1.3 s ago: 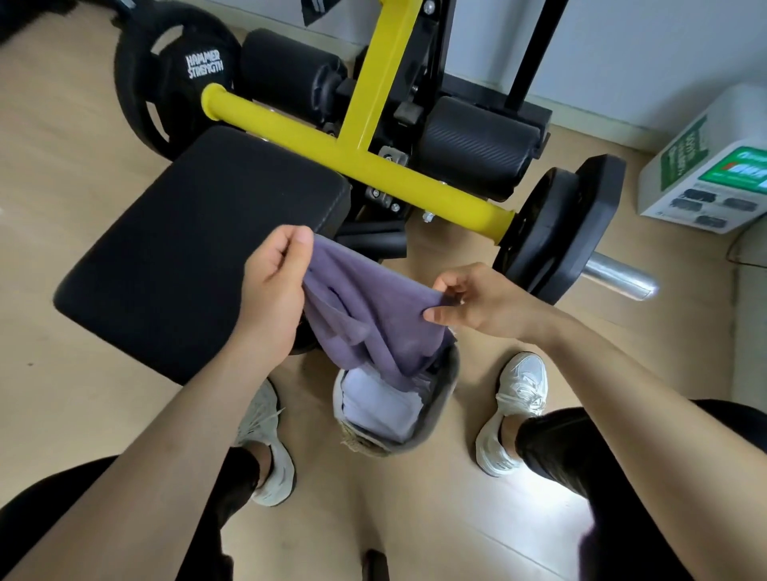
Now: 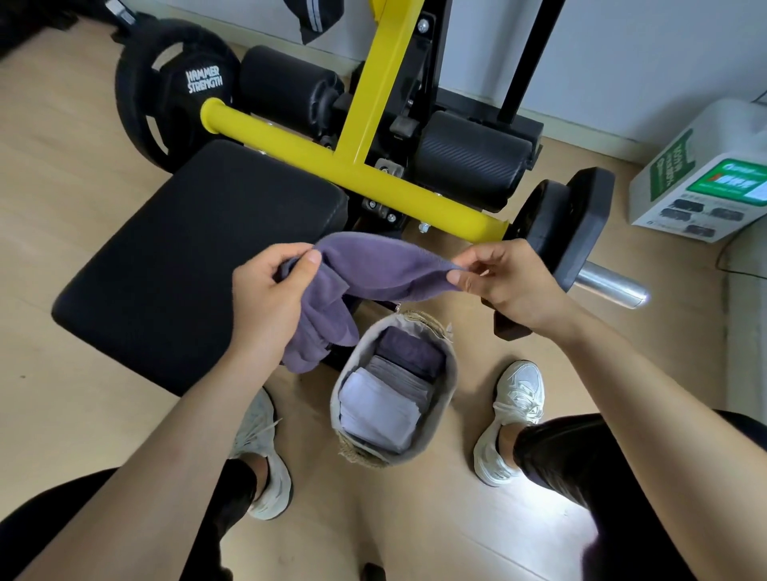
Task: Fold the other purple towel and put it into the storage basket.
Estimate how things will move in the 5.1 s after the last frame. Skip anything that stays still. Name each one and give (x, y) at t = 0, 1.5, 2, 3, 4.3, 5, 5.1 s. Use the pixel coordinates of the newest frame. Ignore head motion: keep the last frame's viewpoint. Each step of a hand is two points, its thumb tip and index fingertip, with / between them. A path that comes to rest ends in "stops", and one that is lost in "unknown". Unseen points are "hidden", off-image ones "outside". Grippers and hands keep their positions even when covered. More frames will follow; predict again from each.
purple towel: (354, 281) (394, 286) (387, 334) (372, 311) (405, 265) (390, 289) (396, 280)
left hand: (310, 257)/(316, 251) (348, 258)/(354, 261) (374, 286)/(383, 271) (337, 259)/(347, 258) (286, 252)/(294, 249) (274, 250)/(281, 245) (279, 250)/(287, 248)
right hand: (450, 277)/(449, 277) (444, 254)/(431, 247) (407, 286)/(403, 279) (419, 327)/(411, 324) (537, 217)/(540, 214) (509, 241)/(512, 244) (503, 240)/(510, 246)

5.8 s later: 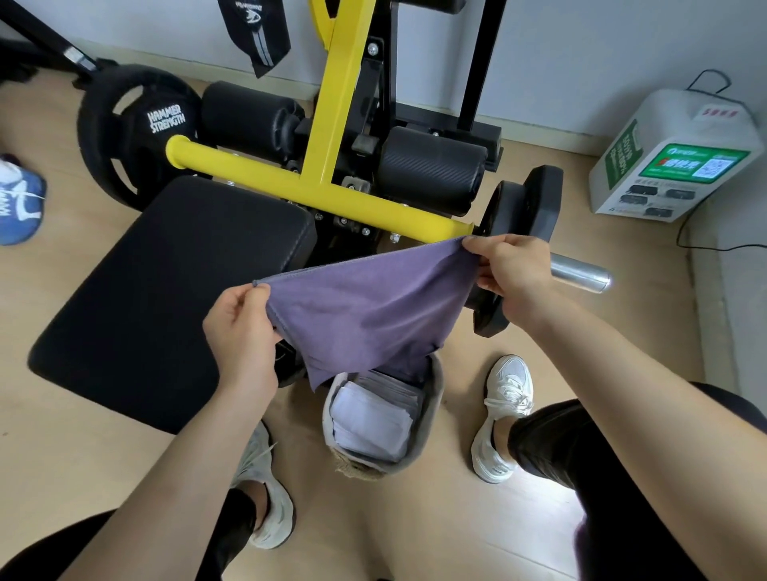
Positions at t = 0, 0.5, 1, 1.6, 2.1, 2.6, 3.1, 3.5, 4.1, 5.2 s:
purple towel: (369, 309) (386, 328) (372, 342) (355, 340) (365, 324) (386, 350) (322, 313) (318, 317) (285, 326) (274, 325)
left hand: (264, 290)/(272, 291) (344, 303)/(349, 299) (368, 319)/(358, 302) (322, 304)/(322, 299) (315, 331)/(321, 297) (376, 317)/(373, 315) (248, 256)/(256, 257) (191, 275)/(196, 281) (172, 307)/(153, 287) (336, 358)/(326, 352)
right hand: (465, 240)/(473, 247) (401, 279)/(406, 280) (390, 322)/(362, 303) (400, 315)/(405, 307) (396, 292)/(389, 261) (387, 318)/(379, 293) (397, 363)/(396, 353) (420, 299)/(426, 301) (377, 283)/(381, 286) (381, 287)/(383, 286)

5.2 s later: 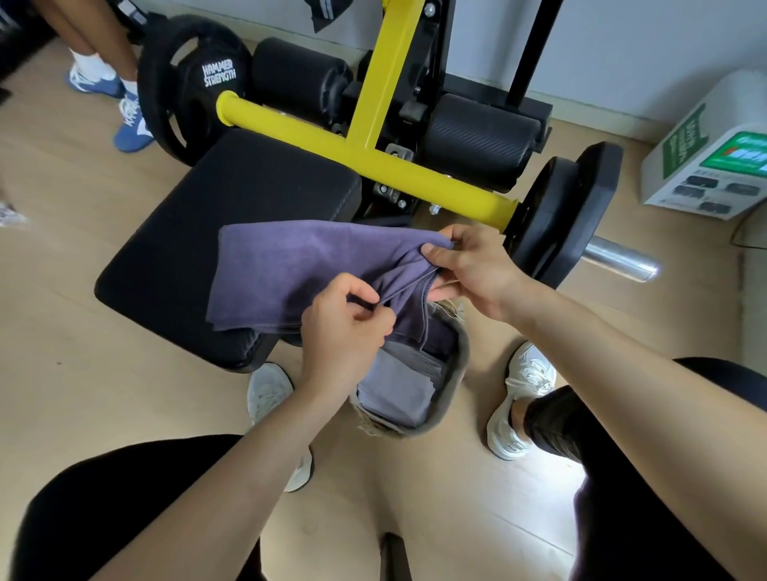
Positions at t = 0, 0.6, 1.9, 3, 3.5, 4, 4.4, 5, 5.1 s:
purple towel: (321, 276) (324, 276) (346, 272) (415, 270) (415, 281) (399, 298) (401, 294) (413, 288) (411, 291)
left hand: (377, 313)/(370, 305) (387, 308)/(389, 297) (249, 254)/(241, 261) (419, 296)/(415, 257) (378, 264)/(377, 242) (369, 255)/(368, 259) (385, 275)/(373, 248) (408, 301)/(417, 272) (404, 292)/(399, 247)
right hand: (425, 250)/(427, 249) (426, 247)/(425, 243) (443, 243)/(436, 246) (415, 245)/(417, 250) (453, 255)/(435, 240) (447, 287)/(414, 244) (442, 301)/(418, 254) (428, 269)/(429, 255) (427, 276)/(427, 256)

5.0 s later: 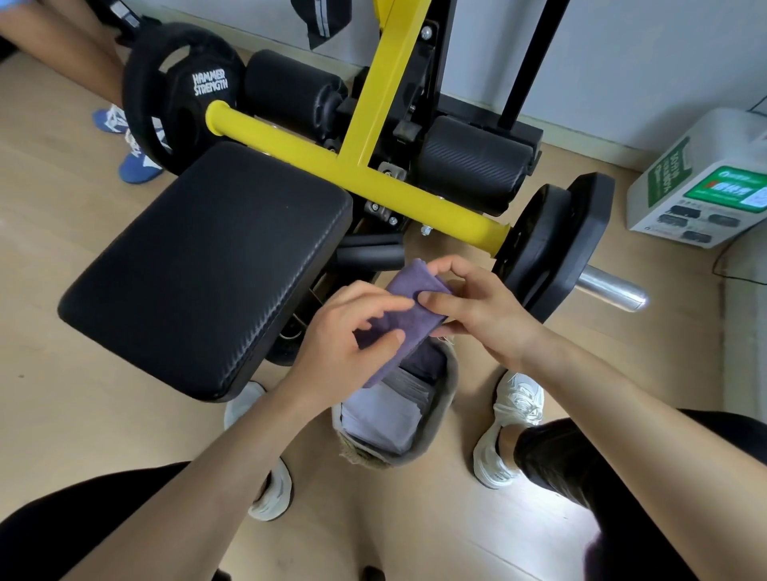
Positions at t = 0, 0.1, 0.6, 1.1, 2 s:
purple towel: (404, 319) (401, 322) (401, 326) (397, 360) (404, 368)
left hand: (397, 333)/(409, 302) (394, 324)/(390, 276) (391, 351)/(389, 329) (374, 357)/(362, 337) (415, 410)/(407, 373)
right hand: (420, 299)/(421, 284) (419, 307)/(419, 285) (438, 306)/(440, 278) (418, 375)/(416, 346) (424, 392)/(439, 356)

